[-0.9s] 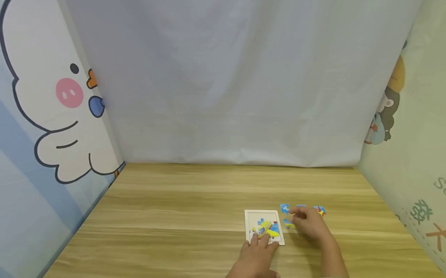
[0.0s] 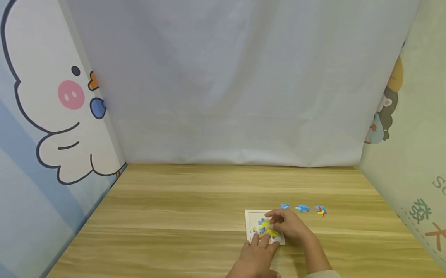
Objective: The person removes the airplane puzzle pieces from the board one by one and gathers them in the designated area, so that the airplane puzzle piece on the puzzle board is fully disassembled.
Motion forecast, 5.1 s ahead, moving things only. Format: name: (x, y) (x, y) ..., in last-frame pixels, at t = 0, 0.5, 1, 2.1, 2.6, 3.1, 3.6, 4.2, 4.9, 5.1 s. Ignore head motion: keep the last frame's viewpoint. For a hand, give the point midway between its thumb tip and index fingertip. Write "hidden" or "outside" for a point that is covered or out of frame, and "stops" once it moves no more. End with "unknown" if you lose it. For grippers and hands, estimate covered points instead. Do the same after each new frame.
yellow and blue fuselage puzzle piece: (264, 225) (265, 225) (265, 225) (271, 222) (285, 221) (297, 221) (303, 221) stops
right hand: (263, 216) (262, 221) (262, 218) (268, 213) (280, 211) (291, 211) (296, 211) stops

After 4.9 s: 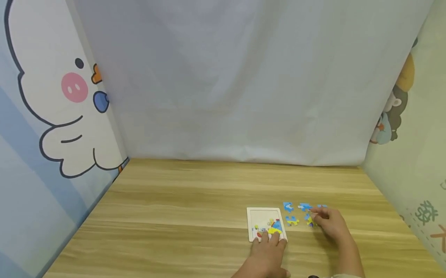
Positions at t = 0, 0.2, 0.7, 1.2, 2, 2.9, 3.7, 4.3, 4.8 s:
blue puzzle piece with red and brown details: (276, 224) (276, 224) (276, 224) (276, 224) (277, 225) (277, 225) (278, 220) (301, 222) (321, 224)
right hand: (304, 210) (303, 212) (290, 213) (281, 217) (274, 221) (275, 217) (276, 212) (293, 213) (312, 216)

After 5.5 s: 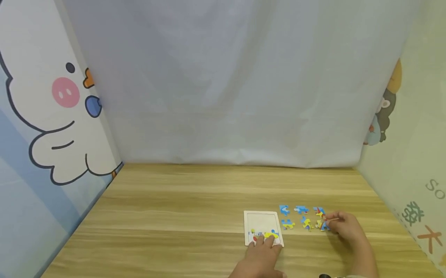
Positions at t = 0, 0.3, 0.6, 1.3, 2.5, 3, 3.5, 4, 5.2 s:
white and red corner puzzle piece: (253, 236) (253, 236) (253, 236) (253, 236) (253, 236) (253, 236) (255, 236) (255, 235) (262, 230)
left hand: (277, 253) (277, 253) (278, 252) (272, 259) stops
right hand: (318, 216) (319, 216) (319, 217) (303, 215) (258, 213) (250, 219) (251, 228) (250, 226) (259, 219)

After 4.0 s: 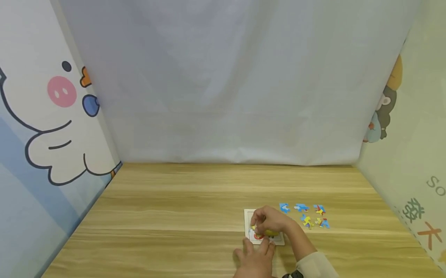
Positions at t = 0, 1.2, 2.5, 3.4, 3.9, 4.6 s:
white and red corner puzzle piece: (255, 233) (263, 228) (295, 237) stops
left hand: (270, 255) (271, 256) (271, 255) (274, 256) (282, 254) (281, 253)
right hand: (251, 224) (259, 217) (288, 227) (289, 224) (282, 214) (259, 217)

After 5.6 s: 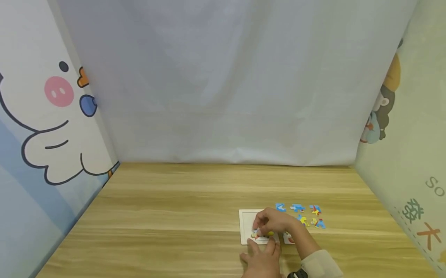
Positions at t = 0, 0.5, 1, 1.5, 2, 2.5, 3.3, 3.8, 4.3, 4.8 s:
white, red and yellow edge puzzle piece: (259, 235) (259, 231) (265, 225) (291, 226) (310, 237) stops
right hand: (253, 227) (252, 223) (260, 217) (285, 217) (302, 228) (302, 230) (304, 229) (294, 222) (278, 219) (270, 222)

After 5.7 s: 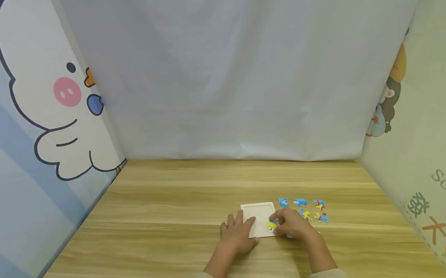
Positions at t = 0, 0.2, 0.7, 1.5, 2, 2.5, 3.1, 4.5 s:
white and yellow corner puzzle piece: (272, 226) (272, 226) (271, 228) (279, 226) (292, 229) (320, 234) (337, 238) (334, 237)
right hand: (266, 221) (266, 221) (267, 221) (274, 216) (286, 217) (312, 222) (329, 227) (326, 227)

